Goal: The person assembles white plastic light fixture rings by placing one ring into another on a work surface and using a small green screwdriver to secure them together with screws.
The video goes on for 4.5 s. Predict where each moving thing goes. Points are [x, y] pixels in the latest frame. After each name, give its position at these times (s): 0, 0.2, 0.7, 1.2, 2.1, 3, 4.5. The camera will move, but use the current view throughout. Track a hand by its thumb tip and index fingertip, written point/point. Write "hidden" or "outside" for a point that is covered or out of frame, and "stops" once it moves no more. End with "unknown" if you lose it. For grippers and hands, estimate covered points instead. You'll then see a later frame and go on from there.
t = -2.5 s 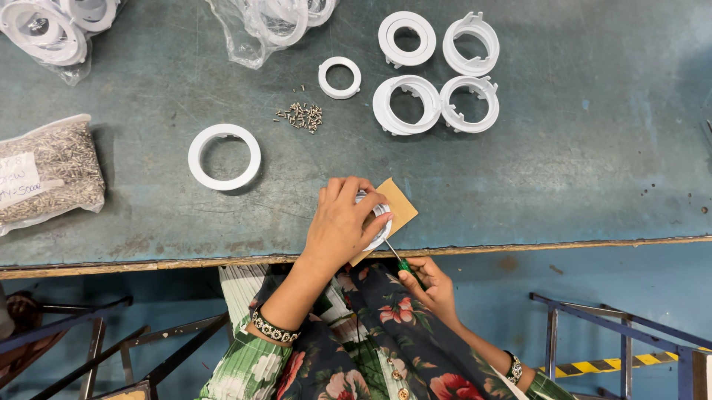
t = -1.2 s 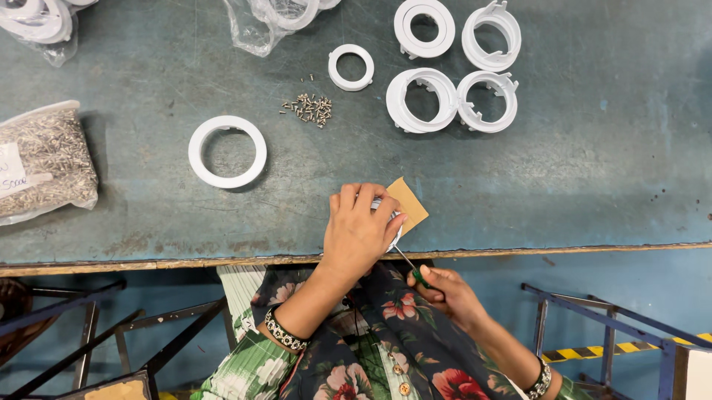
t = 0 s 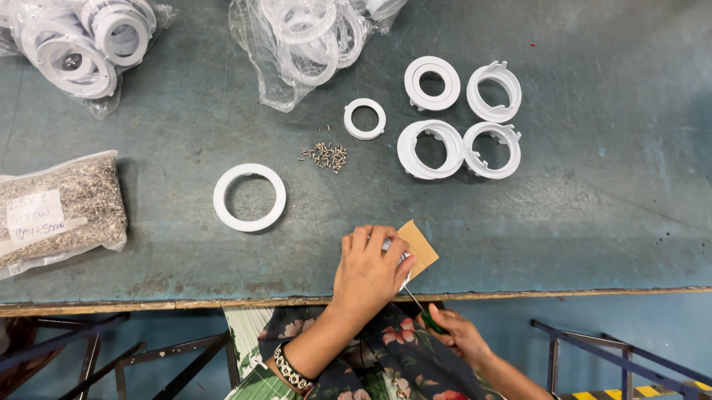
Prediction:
small green screwdriver: [425, 314] [427, 311] [453, 273] [436, 233] [421, 235] [454, 71] [465, 256]
assembled white two-ring fixture: [386, 262] [387, 266] [381, 269] [386, 264] [374, 238] [445, 67] [434, 78]
left hand: [413, 260]/[404, 248] [411, 261]/[405, 251] [389, 317]/[387, 283] [383, 286]/[378, 267] [354, 246]/[352, 226] [357, 237]/[354, 217] [447, 174]/[448, 166]
right hand: [432, 302]/[424, 327] [435, 302]/[424, 326] [433, 275]/[444, 289] [420, 232]/[412, 233] [404, 243]/[393, 222] [445, 85]/[445, 66] [446, 248]/[441, 251]

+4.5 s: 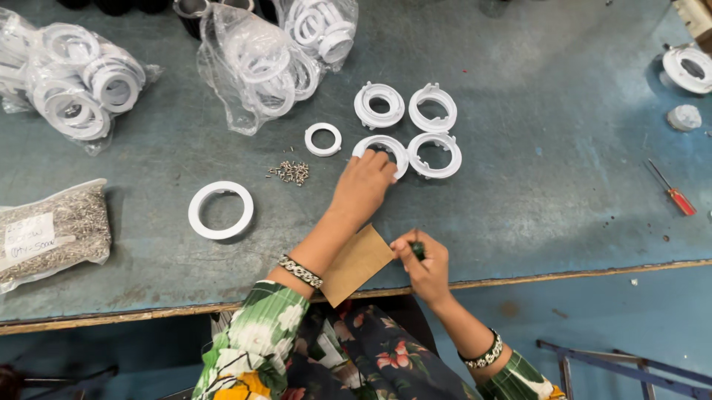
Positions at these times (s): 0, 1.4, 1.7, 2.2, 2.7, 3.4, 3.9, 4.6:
small green screwdriver: [417, 247] [429, 242] [407, 259] [394, 262] [391, 264] [405, 293] [386, 314] [406, 270]
large white outer ring: [378, 157] [351, 257] stops
small white inner ring: [323, 139] [332, 145] [355, 261] [337, 276] [337, 278] [345, 294] [353, 269] [351, 262]
left hand: [394, 178]/[394, 171] [349, 170]/[328, 117] [366, 288]/[349, 227] [314, 284]/[318, 261] [310, 287]/[314, 265] [324, 310]/[323, 288] [343, 308]/[350, 288] [339, 291]/[343, 276]
right hand: [399, 240]/[397, 245] [412, 234]/[403, 238] [388, 254]/[373, 242] [377, 261]/[358, 257] [374, 272]/[361, 269] [379, 296]/[372, 289] [382, 300]/[368, 290] [382, 266]/[379, 254]

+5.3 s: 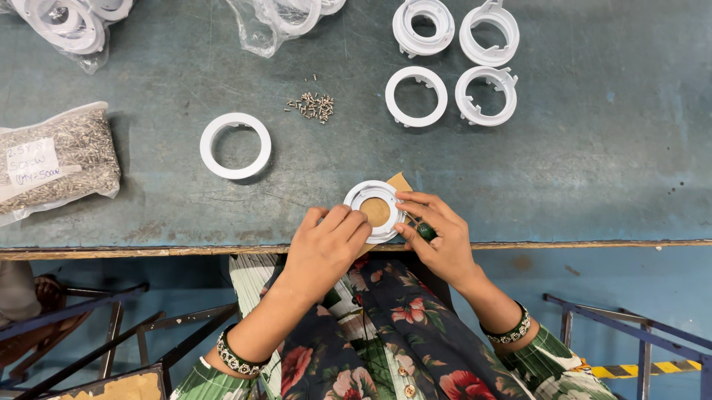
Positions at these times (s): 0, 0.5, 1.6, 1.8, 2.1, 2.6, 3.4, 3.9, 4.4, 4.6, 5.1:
small green screwdriver: [424, 230] [422, 228] [435, 216] [432, 217] [419, 217] [409, 224] [412, 229] [410, 231] [411, 235] [415, 234] [420, 266]
left hand: [359, 241]/[364, 228] [362, 236]/[366, 225] [324, 117]/[322, 110] [328, 113]/[323, 108] [339, 177]/[350, 180] [353, 197]/[367, 201] [360, 211]/[364, 210] [360, 217]/[359, 213] [367, 223]/[365, 214] [375, 236]/[363, 199] [384, 239]/[382, 222]
right hand: [397, 226]/[396, 204] [397, 226]/[395, 206] [443, 222]/[423, 206] [439, 221]/[421, 205] [416, 224]/[424, 204] [408, 230]/[416, 218] [415, 235]/[420, 224] [416, 239]/[418, 229] [412, 241]/[417, 228] [418, 244]/[423, 228] [424, 275]/[425, 258]

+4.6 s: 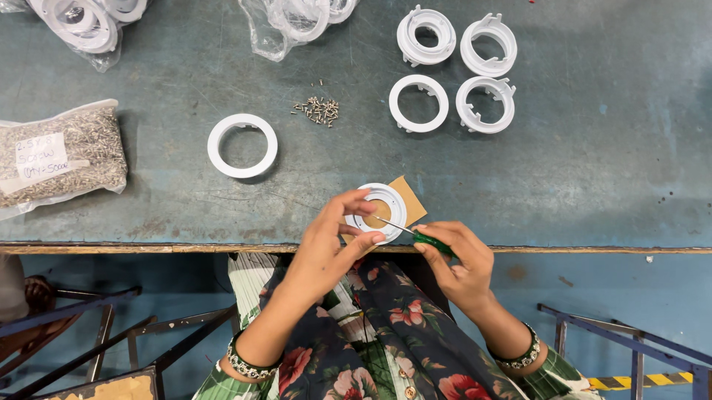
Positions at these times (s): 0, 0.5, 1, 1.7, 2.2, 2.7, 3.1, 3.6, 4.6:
small green screwdriver: [417, 234] [418, 267] [414, 263] [414, 263] [413, 263] [410, 269] [414, 274] [412, 275] [406, 272]
left hand: [379, 235]/[368, 198] [386, 239]/[385, 222] [387, 236]/[386, 222] [387, 236]/[385, 222] [385, 236]/[384, 222] [381, 235]/[380, 221] stops
right hand: [420, 244]/[425, 228] [422, 276]/[423, 260] [416, 273]/[418, 256] [416, 273]/[418, 257] [419, 268]/[414, 257] [418, 271]/[408, 274] [419, 275]/[411, 277] [417, 277]/[410, 281] [416, 276]/[405, 280]

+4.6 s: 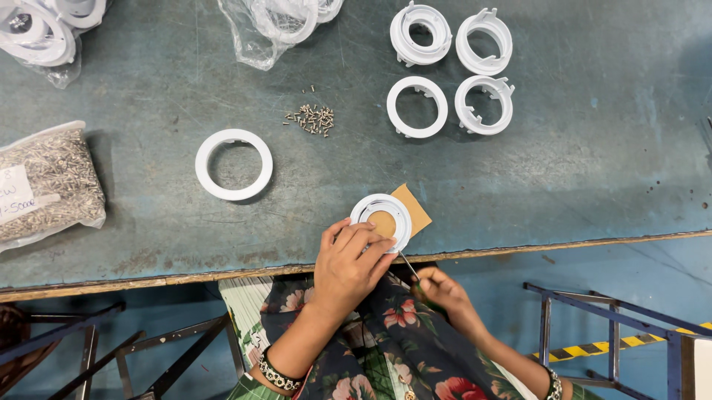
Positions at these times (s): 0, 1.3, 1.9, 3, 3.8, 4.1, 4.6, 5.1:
small green screwdriver: [416, 277] [418, 282] [422, 282] [421, 272] [425, 285] [472, 250] [460, 199] [447, 200]
large white outer ring: [380, 224] [376, 225] [375, 226] [377, 232] [383, 238] [398, 231] [389, 223] [380, 216]
small white inner ring: [380, 224] [376, 225] [375, 226] [377, 232] [383, 238] [398, 231] [389, 223] [379, 215]
left hand: [393, 255]/[391, 242] [390, 254]/[387, 243] [389, 255]/[388, 243] [392, 261]/[387, 251] [390, 264]/[388, 253] [358, 245]/[372, 233] [398, 256]/[401, 240] [328, 156]/[326, 145]
right hand: [427, 280]/[415, 285] [426, 280]/[415, 287] [428, 278]/[419, 283] [431, 267]/[416, 280] [433, 269]/[418, 293] [484, 246]/[458, 248] [470, 197]/[447, 196] [451, 199]/[438, 196]

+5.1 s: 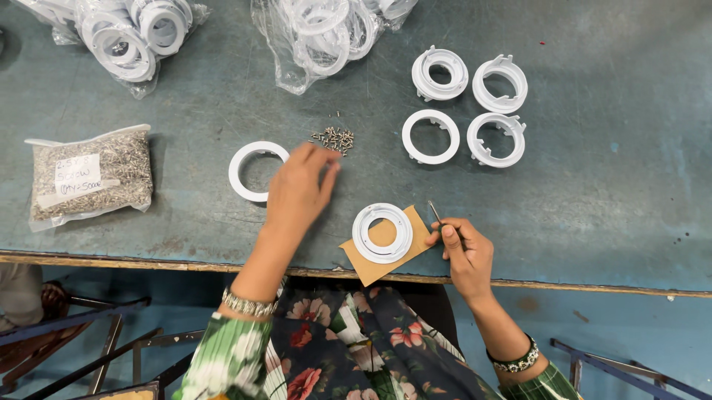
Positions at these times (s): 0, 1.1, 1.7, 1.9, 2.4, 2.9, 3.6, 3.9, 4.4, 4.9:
small green screwdriver: [443, 228] [410, 250] [408, 258] [408, 261] [414, 266] [425, 288] [418, 287] stops
left hand: [339, 172]/[339, 164] [350, 216]/[361, 227] [358, 230]/[364, 234] [362, 237]/[364, 239] [385, 260]/[384, 237] [393, 259]/[391, 242] stops
right hand: [446, 226]/[435, 225] [409, 259]/[418, 244] [408, 265]/[415, 252] [408, 267]/[415, 254] [416, 275]/[422, 260] [428, 297]/[429, 283] [420, 298]/[423, 285] [419, 296]/[421, 284] [419, 295]/[419, 283] [421, 292]/[411, 294]

